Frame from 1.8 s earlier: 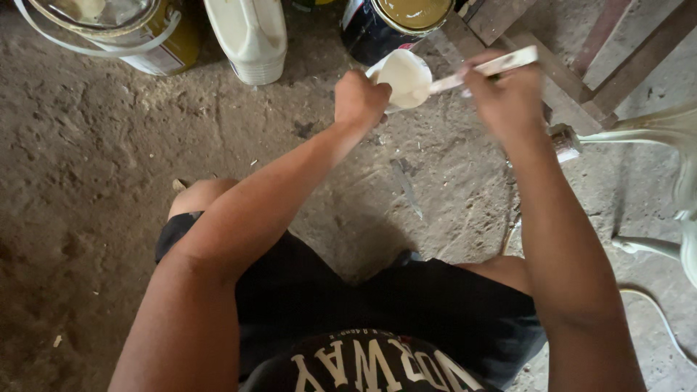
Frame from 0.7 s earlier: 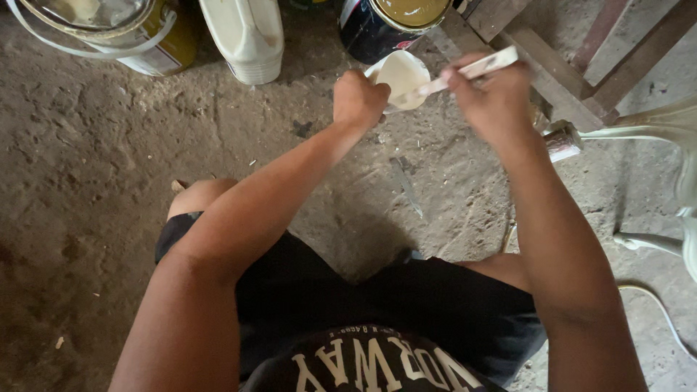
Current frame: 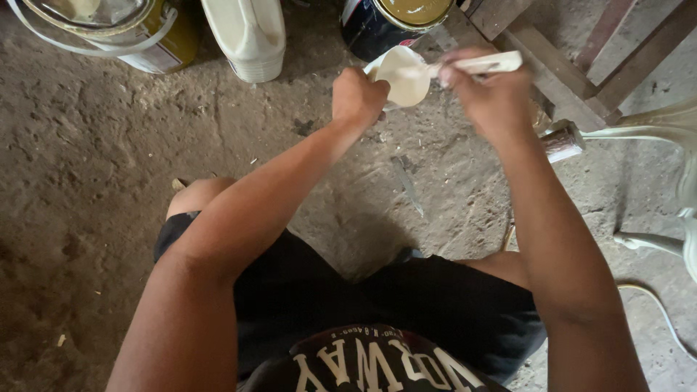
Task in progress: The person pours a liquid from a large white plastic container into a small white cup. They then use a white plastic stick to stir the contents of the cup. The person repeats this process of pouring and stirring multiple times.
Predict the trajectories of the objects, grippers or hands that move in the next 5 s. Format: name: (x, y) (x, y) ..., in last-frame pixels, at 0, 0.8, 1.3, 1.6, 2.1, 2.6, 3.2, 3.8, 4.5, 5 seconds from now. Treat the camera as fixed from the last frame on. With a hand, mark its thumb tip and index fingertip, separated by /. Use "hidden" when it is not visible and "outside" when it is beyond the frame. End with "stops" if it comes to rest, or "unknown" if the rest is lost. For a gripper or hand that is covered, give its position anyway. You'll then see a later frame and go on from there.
white plastic mixing cup: (401, 77) (400, 76) (399, 73) (401, 75) (399, 72) (401, 71) (397, 71) (395, 52) (405, 78) (400, 78)
white stirring stick: (463, 68) (499, 61) (475, 62) (474, 66) (469, 67) (465, 65) (533, 53) (465, 51) (460, 62) (461, 71)
right hand: (448, 72)/(448, 65) (497, 56)/(503, 52) (463, 64)/(461, 57) (462, 65)/(461, 59) (458, 67)/(456, 63) (454, 66)/(453, 60) (531, 48)/(533, 48) (402, 109)/(400, 68) (434, 66)/(439, 59) (445, 75)/(442, 66)

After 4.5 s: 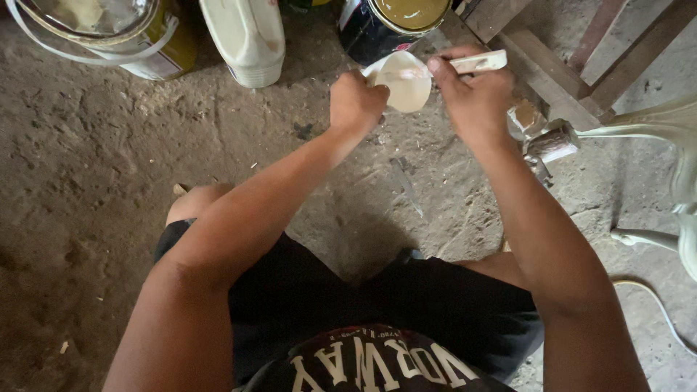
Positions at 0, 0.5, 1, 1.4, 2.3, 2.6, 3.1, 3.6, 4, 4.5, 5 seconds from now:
white stirring stick: (455, 66) (457, 75) (461, 76) (463, 70) (467, 75) (472, 73) (479, 69) (465, 75) (469, 68) stops
right hand: (430, 70)/(435, 64) (441, 79)/(438, 70) (446, 76)/(444, 69) (445, 70)/(446, 64) (448, 73)/(448, 69) stops

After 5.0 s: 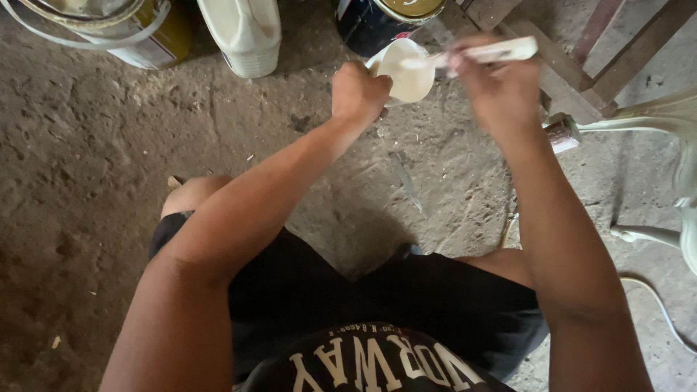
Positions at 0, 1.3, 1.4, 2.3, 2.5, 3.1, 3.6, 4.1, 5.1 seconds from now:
white plastic mixing cup: (405, 71) (407, 72) (406, 70) (404, 72) (407, 74) (404, 71) (407, 74) (431, 82) (444, 72)
white stirring stick: (470, 56) (483, 54) (478, 65) (474, 60) (471, 62) (469, 60) (477, 52) (487, 22) (487, 22)
paint spray gun with cup and hose: (561, 135) (561, 135) (561, 135) (561, 135) (561, 135) (561, 135) (561, 135) (561, 135) (492, 177)
left hand: (383, 79)/(379, 87) (384, 79)/(378, 83) (383, 78)/(378, 83) (383, 80)/(376, 84) (383, 83)/(379, 89) (381, 81)/(376, 85) (386, 83)/(378, 89) (401, 87)/(394, 96) (406, 200)/(401, 183)
right hand: (453, 61)/(452, 54) (463, 58)/(465, 54) (459, 66)/(461, 60) (457, 62)/(457, 60) (456, 67)/(453, 62) (459, 62)/(461, 60) (463, 52)/(463, 47) (531, 176)/(550, 165) (445, 215)/(445, 215)

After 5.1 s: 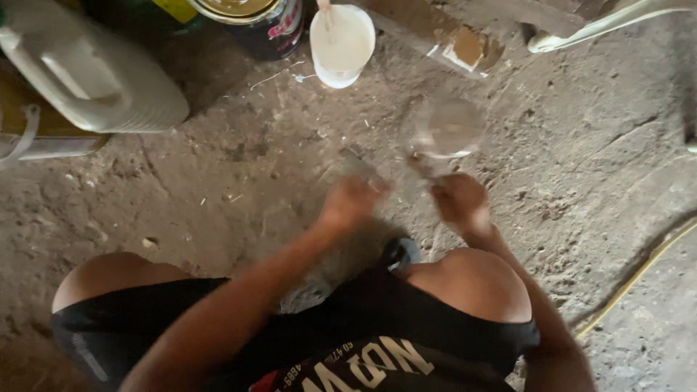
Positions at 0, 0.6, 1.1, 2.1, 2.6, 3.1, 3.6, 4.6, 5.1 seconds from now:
white plastic mixing cup: (342, 46) (342, 46) (342, 46) (342, 46) (342, 46) (342, 46) (340, 43) (373, 61) (333, 46)
white stirring stick: (326, 13) (326, 13) (326, 13) (326, 13) outside (425, 2) (387, 67) (441, 73) (415, 55)
paint spray gun with cup and hose: (438, 147) (192, 130) (201, 119) (197, 121) (199, 111) (231, 105) (209, 102) (248, 98) (215, 108)
round metal spray gun lid: (451, 125) (173, 90) (180, 87) outside stops
left hand: (385, 186)/(378, 168) (235, 144)/(237, 143) (265, 114)/(251, 114) (259, 132)/(250, 134) (228, 127)/(254, 115) (237, 119)/(252, 110) (233, 113)/(258, 117) (303, 117)/(295, 115) (312, 119)/(293, 116)
right hand: (434, 190)/(435, 190) (355, 150)/(364, 109) (203, 126)/(165, 39) outside outside (407, 12)/(405, 8) (374, 69)/(374, 54) (425, 76)/(422, 83) (417, 64)/(404, 64)

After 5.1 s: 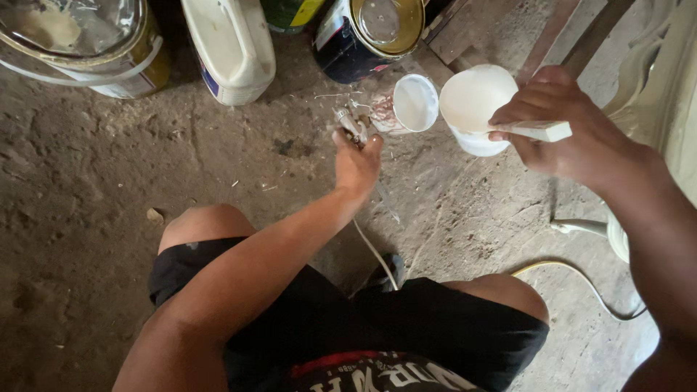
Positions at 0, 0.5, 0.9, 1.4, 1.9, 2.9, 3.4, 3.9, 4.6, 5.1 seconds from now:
white plastic mixing cup: (477, 108) (470, 107) (469, 109) (467, 110) (440, 106) (401, 104) stops
white stirring stick: (523, 131) (503, 131) (499, 133) (498, 137) (493, 136) (478, 99) (487, 99) (497, 99) (484, 97) (482, 95)
paint spray gun with cup and hose: (383, 115) (379, 114) (379, 115) (378, 116) (382, 105) (444, 96) (468, 91) (493, 98) (476, 90) (472, 88)
left hand: (373, 141)/(340, 133) (371, 140)/(335, 133) (374, 137)/(333, 133) (369, 139)/(336, 132) (360, 124)/(335, 118) (353, 94)/(320, 69) (372, 84)/(356, 39) (390, 91)/(400, 33) (387, 82)/(370, 36) (386, 81)/(363, 43)
right hand: (503, 134)/(498, 132) (510, 151)/(491, 122) (511, 150)/(494, 128) (505, 155)/(494, 135) (451, 124)/(451, 125) (470, 75)/(472, 76) unknown

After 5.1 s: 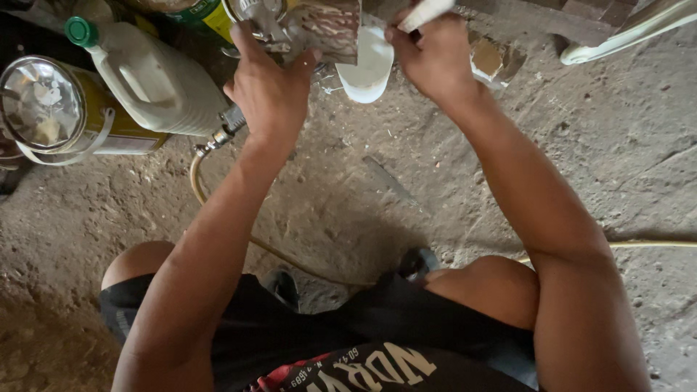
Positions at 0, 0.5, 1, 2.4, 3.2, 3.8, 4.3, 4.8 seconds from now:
white stirring stick: (419, 17) (414, 21) (416, 11) hidden (371, 6) stops
paint spray gun with cup and hose: (301, 35) (300, 37) (301, 46) (400, 91) (439, 104) (390, 109) (390, 109) hidden
white plastic jug with green cap: (149, 78) (149, 78) (149, 78) (149, 78) (149, 78) (149, 78) (185, 142) (372, 196)
left hand: (312, 54)/(255, 29) (311, 54)/(254, 37) (289, 63)/(258, 55) (410, 142)/(411, 151) (459, 117)/(444, 133) (97, 55)/(82, 43) (153, 114)/(149, 86) (368, 131)/(349, 106)
right hand: (391, 34)/(391, 24) (388, 37)/(390, 31) (394, 25)/(396, 24) (522, 300)/(532, 299) (550, 221)/(580, 201) (207, 143)/(198, 96) (203, 128)/(202, 102) (414, 162)/(416, 137)

